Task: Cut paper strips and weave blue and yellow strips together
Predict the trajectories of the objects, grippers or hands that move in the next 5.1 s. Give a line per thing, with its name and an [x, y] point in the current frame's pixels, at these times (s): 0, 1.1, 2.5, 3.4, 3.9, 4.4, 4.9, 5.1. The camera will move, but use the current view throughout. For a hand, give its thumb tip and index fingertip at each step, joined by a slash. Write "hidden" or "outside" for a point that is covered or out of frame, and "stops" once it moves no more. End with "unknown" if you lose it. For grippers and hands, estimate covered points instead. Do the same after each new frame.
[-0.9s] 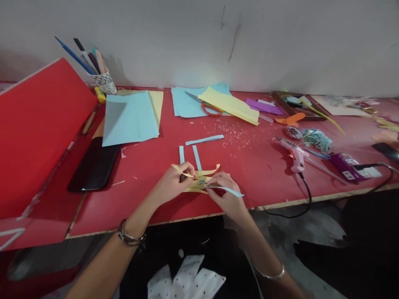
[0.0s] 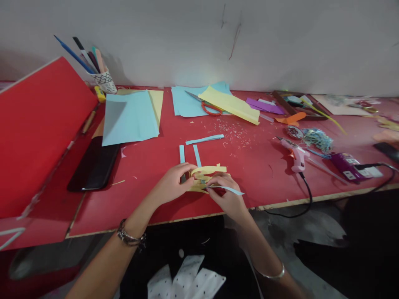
light blue paper strip: [226, 189] [227, 190] [223, 200] [217, 213] [220, 214] [223, 212] [225, 211] [223, 205]
yellow paper strip with curled end: [208, 169] [211, 172] [201, 170] [199, 171] [199, 172] [200, 172] [200, 169] [196, 161]
left hand: [193, 178]/[199, 176] [193, 180]/[204, 174] [197, 174]/[190, 178] [195, 176]/[192, 175] [196, 177]/[191, 177] [193, 176]/[188, 180] [193, 173]/[186, 177] [192, 167]/[185, 173]

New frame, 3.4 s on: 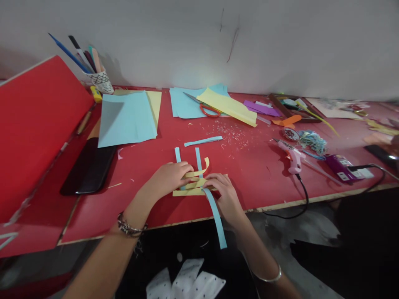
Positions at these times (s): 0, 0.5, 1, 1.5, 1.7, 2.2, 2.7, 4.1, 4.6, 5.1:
light blue paper strip: [216, 216] [219, 216] [222, 214] [224, 213] [222, 208] [204, 162] [200, 165] stops
yellow paper strip with curled end: [198, 173] [198, 174] [199, 174] [198, 171] [195, 163] [191, 160] [198, 170] [206, 172] [196, 175] [196, 175]
left hand: [194, 178]/[191, 177] [195, 179]/[190, 179] [192, 178]/[187, 182] [192, 175]/[184, 179] [191, 169]/[184, 175] [188, 164]/[180, 172] [194, 174]/[193, 173] [201, 186]/[203, 166] [112, 162]/[110, 149] [112, 152]/[95, 139]
right hand: [210, 189]/[203, 191] [208, 189]/[203, 190] [208, 189]/[203, 190] [207, 188]/[203, 190] [207, 186]/[203, 187] [204, 181]/[203, 186] [213, 177]/[212, 181] [214, 171]/[208, 160] [205, 189]/[200, 173] [205, 189]/[201, 174]

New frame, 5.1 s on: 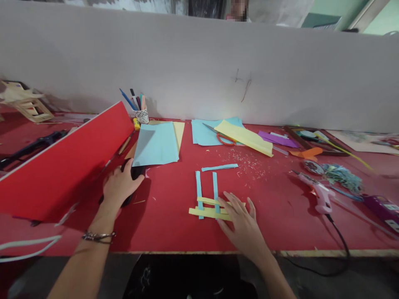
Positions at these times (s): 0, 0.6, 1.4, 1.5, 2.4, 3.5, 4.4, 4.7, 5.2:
yellow paper strip with curled end: [211, 201] [216, 203] [225, 206] [226, 206] [227, 205] [228, 203] [222, 200] [221, 200] [219, 195]
left hand: [142, 171]/[131, 159] [220, 221]/[219, 192] [219, 219]/[220, 199] [218, 219]/[220, 198] [218, 219]/[219, 198] [217, 219]/[218, 199] [207, 213]/[201, 184] [203, 214]/[198, 186] [203, 216]/[201, 186]
right hand: [221, 217]/[217, 200] [223, 216]/[217, 201] [227, 210]/[224, 204] [229, 207]/[227, 207] [231, 204]/[229, 204] [245, 207]/[237, 201] [241, 205]/[247, 215] [242, 202]/[248, 213] [248, 202]/[244, 198]

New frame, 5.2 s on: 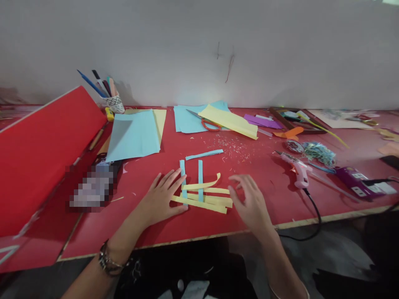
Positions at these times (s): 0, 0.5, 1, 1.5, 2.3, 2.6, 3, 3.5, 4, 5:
right hand: [231, 186]/[228, 183] [224, 202]/[220, 203] [228, 192]/[223, 195] [224, 200]/[221, 200] [216, 201]/[216, 211] [217, 204]/[216, 211] [220, 203]/[219, 206] [218, 197]/[216, 198] [215, 195]/[214, 200] [223, 196]/[221, 199]

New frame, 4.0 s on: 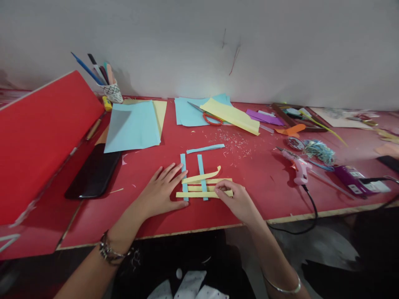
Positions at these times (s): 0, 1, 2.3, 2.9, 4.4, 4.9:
left hand: [188, 202]/[186, 172] [188, 198]/[187, 174] [188, 194]/[186, 192] [188, 193]/[184, 195] [185, 195]/[187, 191] [181, 203]/[185, 192]
right hand: [216, 189]/[215, 193] [224, 190]/[222, 193] [217, 195]/[215, 192] [224, 190]/[221, 195] [224, 183]/[220, 183] [226, 183]/[223, 184]

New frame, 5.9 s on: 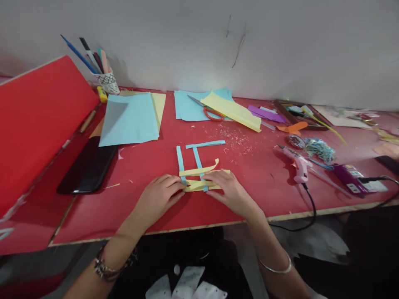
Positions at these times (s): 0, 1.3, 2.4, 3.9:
light blue paper strip: [199, 167] [196, 167] [191, 167] [188, 166]
right hand: [206, 190]/[200, 181] [202, 189]/[197, 188] [197, 191]/[194, 186] [197, 190]/[191, 184]

